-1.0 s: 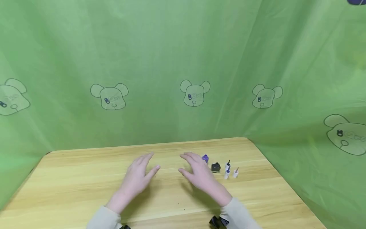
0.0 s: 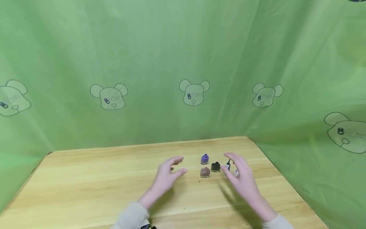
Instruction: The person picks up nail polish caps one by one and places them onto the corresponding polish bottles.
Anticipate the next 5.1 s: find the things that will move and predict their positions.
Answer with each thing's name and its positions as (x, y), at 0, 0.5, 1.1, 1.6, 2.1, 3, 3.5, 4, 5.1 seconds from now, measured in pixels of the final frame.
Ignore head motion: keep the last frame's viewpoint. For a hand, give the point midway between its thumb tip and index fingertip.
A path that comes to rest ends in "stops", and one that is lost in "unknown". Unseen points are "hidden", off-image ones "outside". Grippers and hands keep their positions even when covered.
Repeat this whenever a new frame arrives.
dusty pink nail polish bottle: (205, 172) (205, 172) (205, 172) (205, 172) (205, 172) (206, 173) (205, 174) (196, 174) (172, 179)
white cap with pink brush: (236, 173) (236, 173) (236, 173) (236, 173) (236, 173) (236, 174) (237, 177) (236, 183) (218, 188)
left hand: (194, 162) (204, 160) (211, 158) (213, 164) (214, 171) (214, 172) (214, 173) (205, 173) (181, 177)
right hand: (232, 160) (243, 158) (247, 156) (248, 162) (244, 170) (242, 173) (243, 174) (244, 182) (225, 187)

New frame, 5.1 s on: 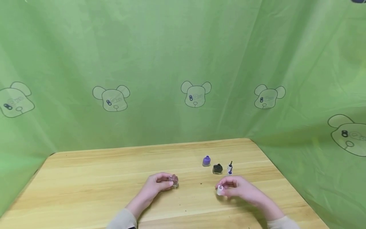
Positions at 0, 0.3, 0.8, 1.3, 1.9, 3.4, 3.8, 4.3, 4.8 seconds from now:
dusty pink nail polish bottle: (174, 181) (168, 180) (165, 178) (164, 178) (165, 179) (168, 183) (169, 184) (170, 185) (170, 186)
white cap with pink brush: (220, 190) (207, 187) (191, 180) (181, 175) (184, 173) (181, 175) (181, 176) (179, 178) (177, 181)
left hand: (182, 179) (177, 178) (173, 176) (173, 176) (174, 177) (178, 181) (179, 182) (180, 183) (181, 184)
right hand: (227, 189) (214, 186) (198, 180) (189, 176) (190, 173) (188, 175) (187, 177) (185, 180) (184, 182)

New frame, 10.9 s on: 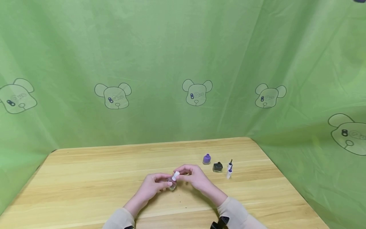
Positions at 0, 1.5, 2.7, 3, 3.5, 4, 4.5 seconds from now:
dusty pink nail polish bottle: (172, 184) (173, 185) (172, 183) (165, 176) (146, 164) (129, 158) (119, 157)
white cap with pink brush: (176, 176) (176, 176) (173, 175) (166, 168) (147, 158) (127, 152) (118, 151)
left hand: (181, 179) (182, 179) (181, 179) (174, 173) (156, 162) (137, 156) (128, 155)
right hand: (184, 174) (185, 175) (186, 172) (188, 168) (198, 157) (212, 148) (235, 142)

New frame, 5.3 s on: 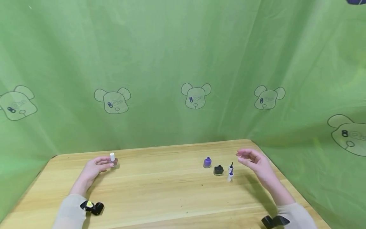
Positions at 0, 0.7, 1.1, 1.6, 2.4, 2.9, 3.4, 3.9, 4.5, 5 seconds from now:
left hand: (124, 160) (124, 164) (123, 165) (121, 162) (126, 174) (143, 173) (160, 170) (177, 167) (193, 157) (206, 155)
right hand: (246, 155) (245, 165) (243, 169) (241, 173) (238, 175) (238, 175) (237, 175) (239, 174) (236, 177) (233, 179)

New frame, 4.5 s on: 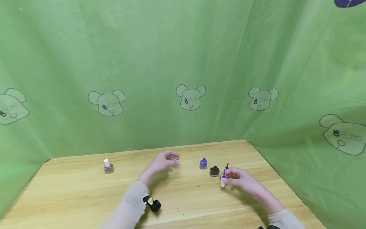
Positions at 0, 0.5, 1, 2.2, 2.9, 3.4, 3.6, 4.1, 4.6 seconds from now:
purple nail polish bottle: (203, 163) (203, 163) (203, 163) (203, 163) (191, 164) (182, 167) (179, 168) (172, 167) (170, 167)
white cap with purple brush: (223, 181) (221, 184) (218, 186) (214, 190) (207, 183) (201, 179) (198, 178) (192, 174) (190, 166)
left hand: (189, 159) (202, 156) (210, 158) (212, 162) (200, 163) (192, 166) (190, 168) (182, 165) (180, 164)
right hand: (231, 177) (229, 180) (226, 182) (222, 187) (215, 180) (209, 175) (206, 173) (199, 169) (196, 163)

